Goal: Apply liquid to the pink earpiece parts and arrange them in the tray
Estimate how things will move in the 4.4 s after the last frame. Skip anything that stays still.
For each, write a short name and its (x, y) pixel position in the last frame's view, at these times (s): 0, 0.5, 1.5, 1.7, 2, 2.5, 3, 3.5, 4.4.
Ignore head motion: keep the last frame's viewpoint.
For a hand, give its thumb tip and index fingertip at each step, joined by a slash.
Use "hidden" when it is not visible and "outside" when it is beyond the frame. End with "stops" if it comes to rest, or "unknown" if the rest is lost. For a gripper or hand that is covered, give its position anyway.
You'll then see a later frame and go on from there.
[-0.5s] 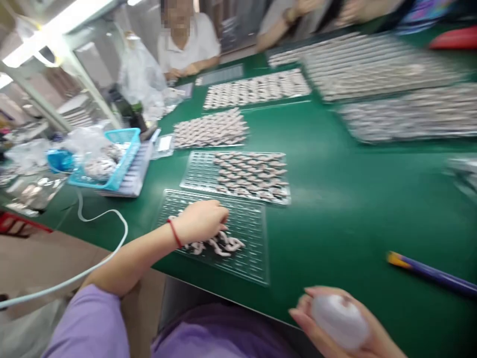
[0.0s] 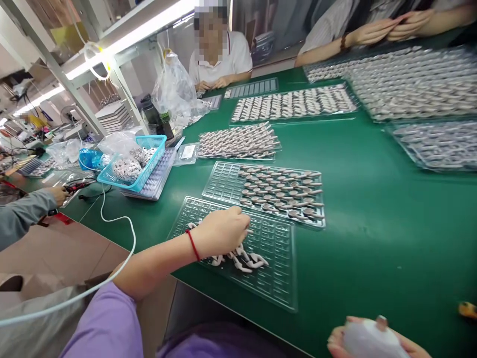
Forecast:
translucent needle-tip squeeze bottle: (346, 354) (309, 345) (291, 337) (292, 337) (292, 338) (290, 345) (268, 341) (269, 343) (301, 347)
pink earpiece part: (248, 231) (233, 292) (233, 283) (234, 283) (233, 283) (237, 307) (245, 312) (247, 311) (243, 309)
left hand: (248, 233)/(243, 233) (223, 301)/(234, 298) (221, 287)/(234, 283) (222, 287)/(234, 283) (222, 287)/(234, 283) (236, 317)/(241, 309) (251, 316)/(251, 333) (253, 314)/(254, 330) (247, 319)/(246, 315)

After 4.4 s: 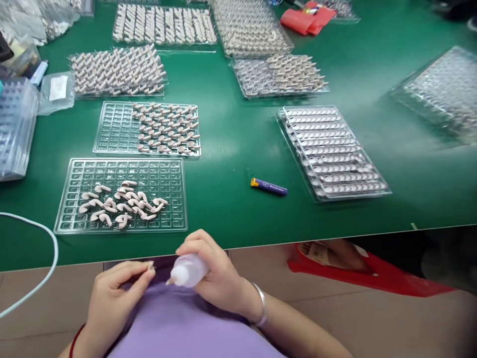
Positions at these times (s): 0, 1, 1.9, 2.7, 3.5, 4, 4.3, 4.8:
translucent needle-tip squeeze bottle: (189, 271) (214, 240) (216, 240) (205, 239) (190, 257) (189, 257) (199, 253) (170, 282)
pink earpiece part: (151, 266) (122, 112) hidden hidden hidden hidden hidden hidden
pink earpiece part: hidden hidden hidden (152, 225) (146, 240) (146, 240) (145, 240) (153, 265)
left hand: (154, 273)/(154, 269) (125, 111)/(126, 116) (148, 146)/(143, 149) (143, 232)/(151, 224) (137, 248)/(144, 243) (137, 248)/(144, 242) (137, 249)/(145, 242) (154, 271)/(160, 272)
right hand: (176, 269)/(176, 257) (195, 243)/(201, 235) (198, 242)/(205, 235) (197, 251)/(207, 224) (186, 266)/(183, 243) (185, 266)/(183, 244) (193, 264)/(194, 239) (172, 269)/(165, 265)

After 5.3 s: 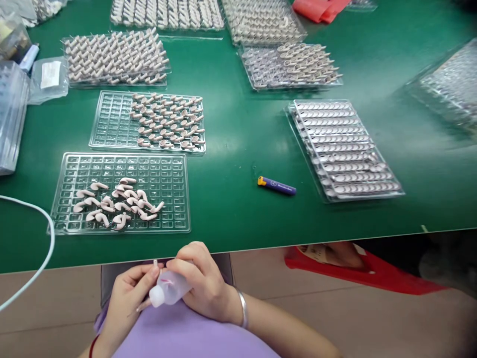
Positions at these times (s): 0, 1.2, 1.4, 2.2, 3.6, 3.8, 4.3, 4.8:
translucent needle-tip squeeze bottle: (171, 286) (233, 232) (232, 232) (232, 231) (235, 231) (235, 231) (236, 231) (214, 236)
pink earpiece part: (155, 264) (126, 121) (127, 120) (129, 124) (130, 123) (131, 122) hidden hidden
pink earpiece part: (157, 208) (157, 208) (157, 208) (157, 208) (157, 208) (157, 208) (160, 204) (149, 230)
left hand: (158, 269)/(164, 272) (123, 123)/(126, 127) (125, 119)/(128, 123) (130, 125)/(129, 126) (133, 125)/(124, 130) (133, 120)/(125, 127) (161, 209)/(152, 209) (144, 241)/(149, 231)
right hand: (173, 272)/(166, 267) (205, 244)/(217, 225) (208, 244)/(218, 224) (206, 242)/(218, 224) (210, 240)/(220, 223) (208, 239)/(221, 223) (210, 240)/(222, 223) (201, 247)/(209, 221)

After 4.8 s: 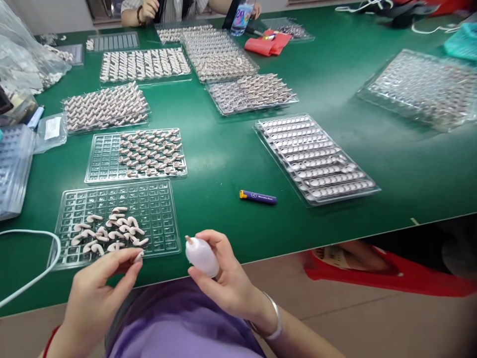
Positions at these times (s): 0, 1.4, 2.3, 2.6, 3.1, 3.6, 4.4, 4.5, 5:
translucent needle-tip squeeze bottle: (202, 257) (181, 291) (182, 292) (188, 282) (168, 316) (168, 316) (209, 257) (208, 253) (212, 250)
pink earpiece part: (139, 257) (139, 275) (139, 274) (140, 288) (153, 294) (154, 290) (142, 242) (127, 192) (123, 168)
left hand: (138, 267)/(143, 257) (132, 289)/(136, 274) (132, 288)/(136, 274) (131, 300)/(137, 287) (156, 296)/(160, 304) (158, 293)/(164, 303) (140, 248)/(141, 246) (127, 195)/(128, 193) (122, 170)/(123, 170)
right hand: (192, 269)/(196, 242) (181, 303)/(173, 278) (181, 302)/(173, 278) (187, 299)/(183, 264) (169, 298)/(163, 297) (172, 295)/(163, 297) (187, 262)/(196, 251) (188, 258)/(198, 247) (190, 255)/(200, 246)

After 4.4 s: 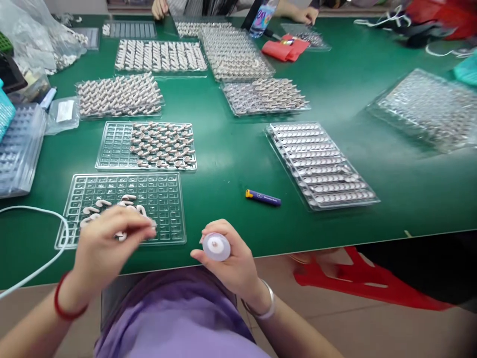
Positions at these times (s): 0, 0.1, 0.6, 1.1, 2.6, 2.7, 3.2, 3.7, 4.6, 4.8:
translucent needle-tip squeeze bottle: (216, 247) (215, 243) (219, 240) (220, 240) (188, 276) (189, 276) (199, 269) (170, 305) (170, 296) (169, 296)
pink earpiece part: (154, 227) (141, 178) (134, 156) hidden hidden hidden hidden hidden hidden hidden
pink earpiece part: (128, 197) (129, 197) (131, 196) (132, 196) (145, 259) (145, 259) (144, 259) (154, 283) (157, 276) (157, 276)
left hand: (151, 232)/(152, 230) (141, 181)/(141, 179) (133, 158)/(133, 158) (136, 193)/(122, 200) (137, 266)/(144, 261) (137, 267)/(144, 261) (137, 268)/(143, 261) (155, 292)/(160, 294) (162, 279)/(165, 290) (162, 277)/(166, 291)
right hand: (194, 250)/(204, 240) (195, 246)/(205, 237) (197, 244)/(208, 236) (197, 244)/(208, 235) (187, 288)/(181, 260) (186, 288)/(181, 259) (194, 283)/(193, 252) (171, 290)/(163, 281) (173, 283)/(166, 278) (172, 283)/(166, 279)

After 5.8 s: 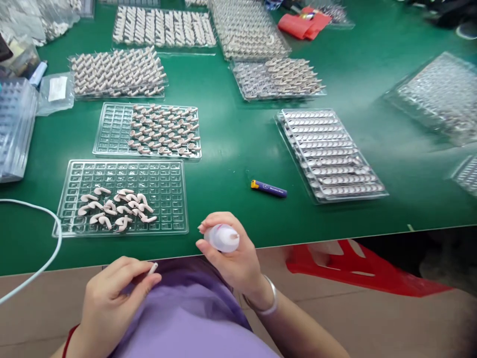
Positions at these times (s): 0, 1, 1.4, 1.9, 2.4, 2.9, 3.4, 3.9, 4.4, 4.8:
translucent needle-tip squeeze bottle: (222, 238) (219, 145) (233, 146) (244, 156) (206, 218) (193, 263) (190, 265) (189, 265) (190, 265) (194, 257)
clear tray with rows of earpieces: (148, 130) (155, 123) (168, 125) (168, 130) stops
pink earpiece part: (153, 268) (116, 135) (136, 146) (142, 148) stops
pink earpiece part: hidden hidden hidden hidden (124, 183) (143, 248) (144, 248) (144, 247) (144, 248) (138, 261)
left hand: (154, 278)/(156, 274) (117, 135)/(113, 137) (134, 146)/(136, 148) (130, 170)/(121, 176) (125, 187)/(120, 190) (135, 258)/(141, 252) (136, 257)/(142, 252) (136, 257)/(142, 253) (136, 258)/(142, 253) (133, 267)/(140, 257)
right hand: (200, 240)/(207, 230) (207, 155)/(211, 149) (218, 156)/(224, 152) (222, 165)/(228, 161) (196, 235)/(200, 205) (188, 274)/(186, 250) (186, 275)/(184, 252) (186, 276)/(183, 252) (186, 275)/(183, 252) (190, 276)/(191, 239)

